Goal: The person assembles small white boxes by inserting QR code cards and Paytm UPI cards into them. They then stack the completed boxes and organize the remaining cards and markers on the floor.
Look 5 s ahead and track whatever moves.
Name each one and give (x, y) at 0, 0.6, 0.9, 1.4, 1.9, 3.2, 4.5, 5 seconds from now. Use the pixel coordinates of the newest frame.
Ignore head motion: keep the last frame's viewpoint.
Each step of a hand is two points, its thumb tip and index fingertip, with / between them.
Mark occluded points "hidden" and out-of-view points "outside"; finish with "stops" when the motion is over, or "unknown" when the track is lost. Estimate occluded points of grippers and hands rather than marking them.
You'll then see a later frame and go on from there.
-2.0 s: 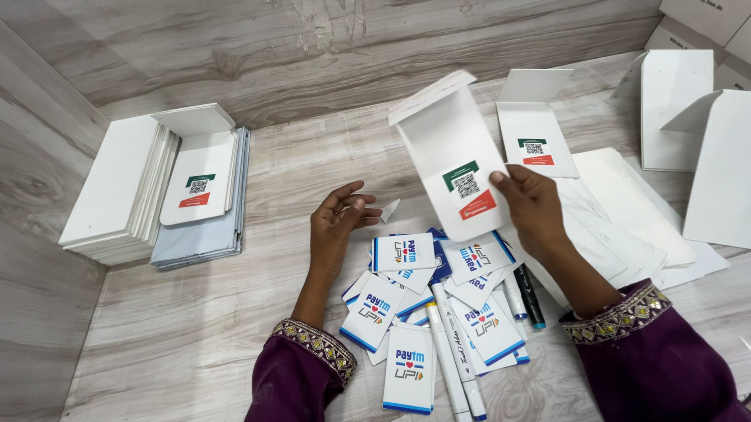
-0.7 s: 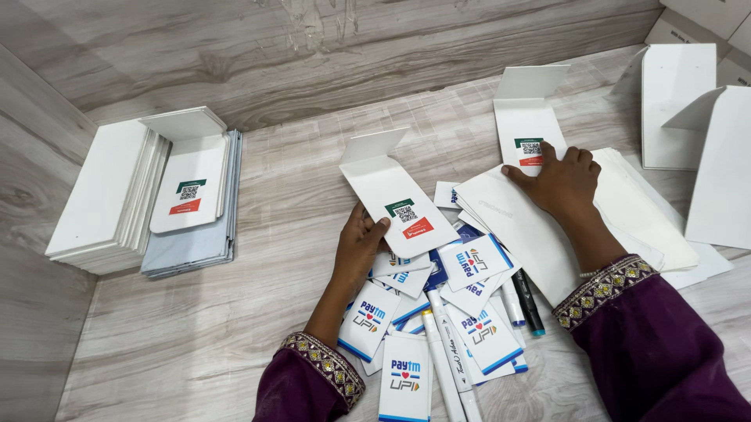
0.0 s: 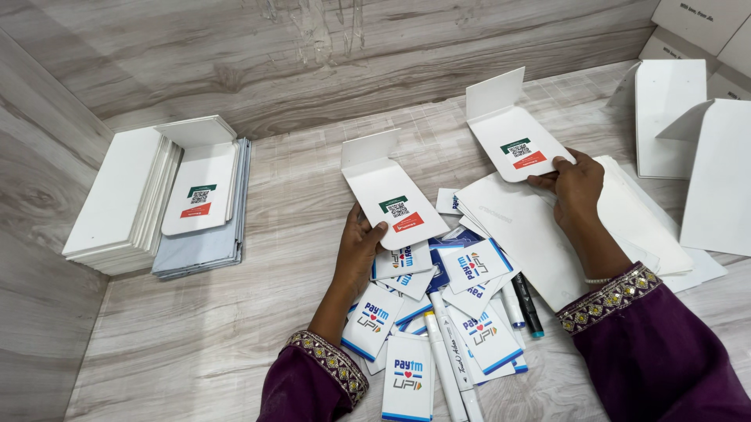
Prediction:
white folded QR stand: (391, 197) (381, 202) (376, 192) (395, 175) (392, 180) (186, 186) hidden hidden
white folded QR stand: (514, 134) (425, 182) (394, 180) (397, 175) (395, 174) (182, 182) (208, 182) (208, 182)
white folded QR stand: (719, 175) (719, 175) (719, 175) (719, 175) (719, 175) hidden (736, 174) (644, 107)
left hand: (387, 225)/(365, 201) (395, 226)/(370, 202) (394, 223)/(373, 198) (362, 214)/(328, 194) (347, 211)/(327, 199) (202, 209)/(160, 228) (367, 205)/(364, 200) (364, 203)/(365, 198)
right hand: (558, 159)/(557, 150) (494, 182)/(484, 185) (440, 215)/(447, 194) (442, 205)/(446, 175) (441, 184)/(444, 162) (215, 229)/(236, 223) (660, 186)/outside (593, 162)/(678, 102)

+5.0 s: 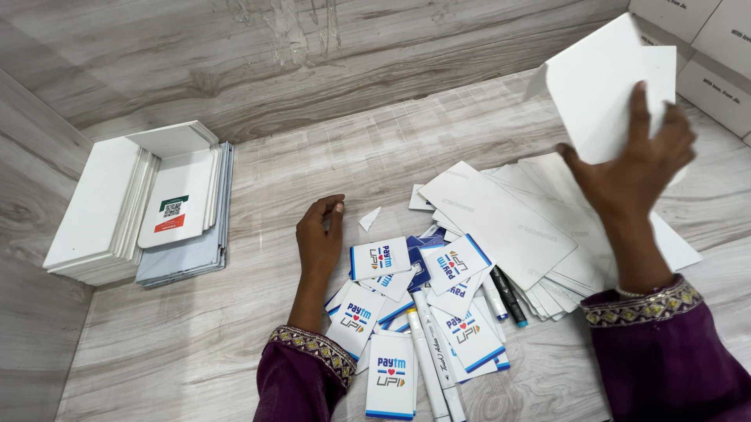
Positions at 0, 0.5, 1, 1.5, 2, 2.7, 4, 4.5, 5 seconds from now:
white folded QR stand: (604, 96) (491, 161) (420, 205) (389, 197) (388, 195) (378, 201) stops
white folded QR stand: (661, 76) (661, 76) (661, 76) (641, 100) (636, 97) (518, 115) (542, 110) (504, 109) (517, 93)
left hand: (340, 204)/(342, 199) (381, 211)/(385, 200) (408, 232)/(390, 194) (376, 219)/(366, 202) stops
right hand: (568, 153)/(647, 89) (486, 181)/(467, 166) (434, 210)/(436, 200) (606, 150)/(703, 131) (604, 151)/(661, 137) (508, 173)/(555, 135) (543, 143)/(573, 121) (548, 155)/(535, 120) (526, 150)/(534, 154)

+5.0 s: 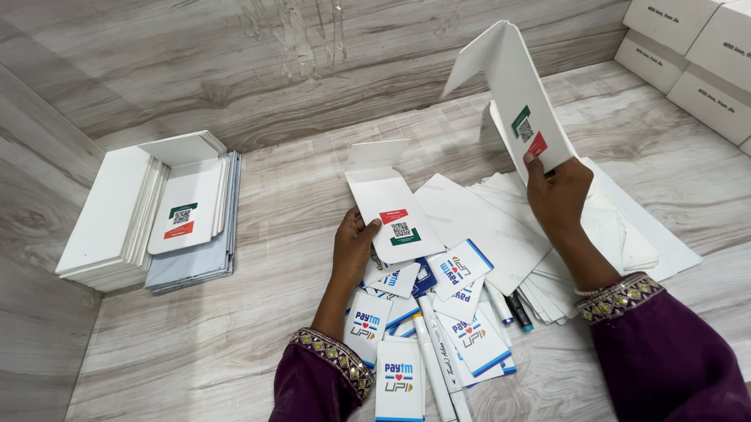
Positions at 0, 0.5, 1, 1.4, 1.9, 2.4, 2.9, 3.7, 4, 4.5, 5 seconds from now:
white folded QR stand: (391, 209) (391, 210) (364, 201) (358, 193) (311, 228) (172, 221) (166, 207) (171, 204) hidden hidden hidden
white folded QR stand: (520, 103) (487, 164) (400, 191) (394, 183) (333, 214) (208, 205) (209, 193) (214, 190) (210, 194) (193, 198) (193, 198)
white folded QR stand: (498, 131) (498, 131) (498, 131) (498, 131) (498, 131) (498, 131) (498, 131) (498, 131) (498, 131) (477, 145) (476, 94)
left hand: (379, 221)/(368, 206) (376, 221)/(367, 206) (374, 212)/(366, 205) (384, 216)/(371, 199) (293, 244)/(290, 217) (141, 282)/(122, 280) (174, 242)/(137, 253) (176, 230)/(145, 252) (182, 234)/(132, 253) (313, 230)/(302, 212) (310, 231)/(314, 222)
right hand: (528, 159)/(535, 163) (520, 169)/(532, 143) (435, 221)/(434, 196) (436, 217)/(441, 180) (341, 283)/(348, 221) (221, 245)/(228, 209) (209, 246)/(214, 203) (210, 247)/(209, 201) (223, 246)/(237, 211) (489, 171)/(522, 132) (502, 160)/(521, 118)

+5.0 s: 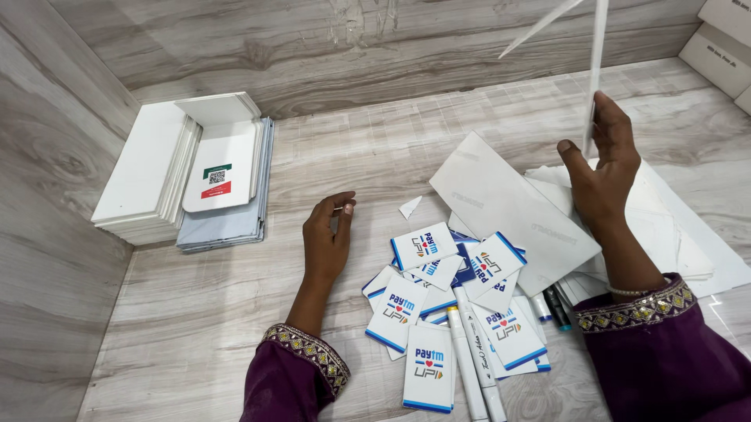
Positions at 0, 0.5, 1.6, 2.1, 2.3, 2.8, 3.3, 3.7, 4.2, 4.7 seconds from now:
white folded QR stand: (595, 64) (583, 81) (217, 184) (211, 163) (208, 165) (225, 163) stops
Paytm QR card with yellow strip: (514, 211) (514, 211) (514, 211) (514, 211) (514, 211) (514, 211) (493, 216) (480, 221) (489, 189) (493, 184)
pile of small Paytm UPI cards: (451, 300) (451, 300) (451, 300) (451, 300) (451, 300) (451, 300) (451, 300) (437, 305) (438, 249) (448, 242)
white marker with yellow ends: (467, 363) (467, 363) (467, 363) (467, 363) (467, 363) (467, 363) (467, 363) (467, 388) (465, 281) (461, 276)
white marker with blue ends: (480, 354) (480, 354) (480, 354) (480, 354) (480, 354) (480, 354) (480, 354) (476, 369) (478, 279) (479, 275)
white marker with blue ends: (541, 306) (541, 306) (541, 306) (541, 306) (541, 306) (541, 306) (541, 306) (541, 306) (549, 291) (570, 299)
black marker with teal end: (557, 307) (557, 307) (557, 307) (557, 307) (557, 307) (557, 307) (557, 307) (557, 307) (568, 301) (587, 307)
left hand: (348, 206)/(352, 197) (366, 209)/(370, 200) (204, 234)/(181, 232) (222, 207)/(180, 211) (215, 209)/(174, 215) (333, 214)/(335, 206) (408, 231)/(404, 214) outside/(533, 384) (499, 329)/(509, 289) (462, 263)/(460, 236)
right hand: (563, 149)/(593, 104) (588, 125)/(583, 114) (239, 221)/(248, 208) (237, 212)/(258, 181) (241, 214)/(263, 188) (468, 224)/(478, 179) (499, 249)/(518, 199) (487, 246)/(492, 206) (491, 219)/(495, 182) (533, 190)/(542, 171)

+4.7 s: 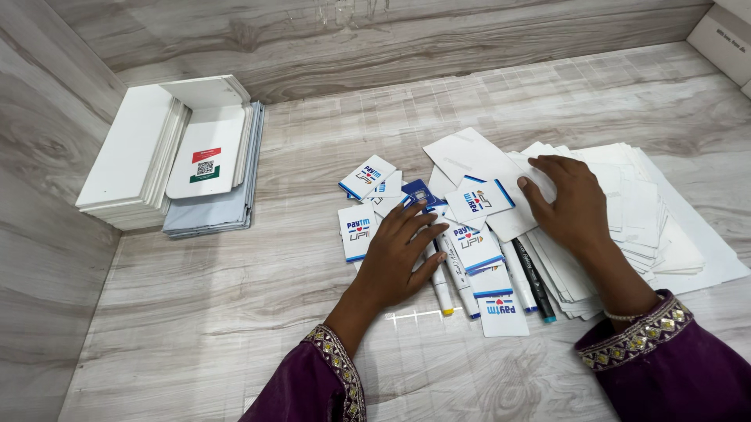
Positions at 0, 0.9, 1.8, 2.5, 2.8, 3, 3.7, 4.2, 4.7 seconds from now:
Paytm QR card with yellow strip: (483, 176) (496, 184) (495, 193) (418, 219) (408, 234) (410, 226) (432, 235) (429, 170) (429, 170)
blue Paytm QR card: hidden hidden hidden (519, 194) (509, 191) (503, 191) (483, 178) (420, 232) (421, 232)
pile of small Paytm UPI cards: (434, 234) (436, 243) (430, 249) (458, 282) stops
white marker with yellow ends: (434, 267) (411, 330) stops
white marker with blue ends: (456, 267) (443, 338) stops
left hand: (445, 255)/(445, 228) (418, 227)/(408, 208) (440, 238)/(436, 208) (413, 224)/(381, 194) (394, 224)/(353, 189) (400, 224)/(350, 184) (413, 223)/(389, 198) (410, 229)/(386, 193) (411, 231)/(388, 194)
right hand: (523, 183)/(534, 163) (468, 242)/(475, 202) (494, 240)/(504, 195) (476, 219)/(472, 204) (515, 235)/(525, 196) (514, 233)/(521, 200) (542, 183)/(532, 185) (519, 234)/(536, 191) (540, 206)/(545, 202)

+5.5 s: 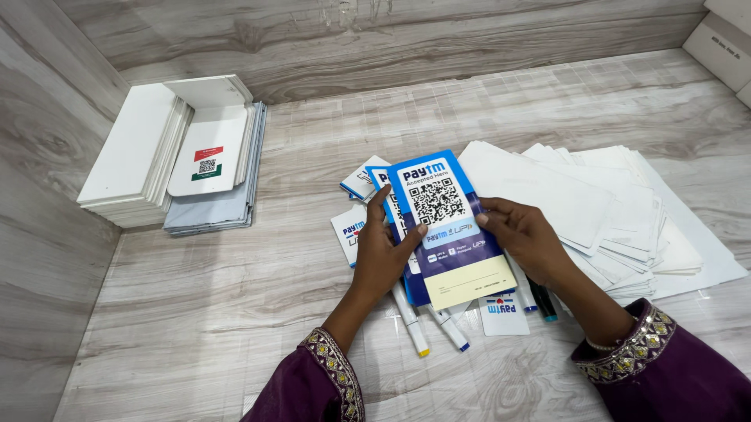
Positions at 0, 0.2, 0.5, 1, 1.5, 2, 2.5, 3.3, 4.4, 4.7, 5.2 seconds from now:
blue Paytm QR card: (397, 229) (387, 222) (381, 212) (382, 212) hidden hidden hidden hidden hidden hidden hidden
Paytm QR card with yellow strip: (449, 227) (434, 229) (428, 232) (430, 232) (407, 237) (415, 282) (415, 285) hidden hidden hidden hidden
blue Paytm QR card: (528, 193) (528, 193) (509, 188) (510, 183) (451, 221) (428, 232) (429, 232) (398, 237) hidden hidden hidden
blue Paytm QR card: hidden hidden hidden hidden (526, 183) (510, 186) (513, 181) (448, 228) (451, 167) (452, 166) (321, 147)
left hand: (421, 226)/(389, 185) (410, 229)/(384, 188) (408, 226)/(382, 188) (409, 225)/(383, 188) (414, 219)/(386, 189) (417, 229)/(386, 187) (417, 227)/(385, 188) (412, 221)/(385, 191) (419, 233)/(411, 202) (418, 232)/(412, 200) (302, 188)/(293, 162)
right hand: (481, 217)/(472, 206) (497, 215)/(503, 185) (519, 222)/(530, 195) (522, 212)/(540, 212) (490, 214)/(485, 209) (509, 221)/(531, 191) (530, 204)/(539, 206) (479, 217)/(477, 222) (472, 230)/(474, 217) (472, 228)/(475, 213) (354, 181)/(363, 156)

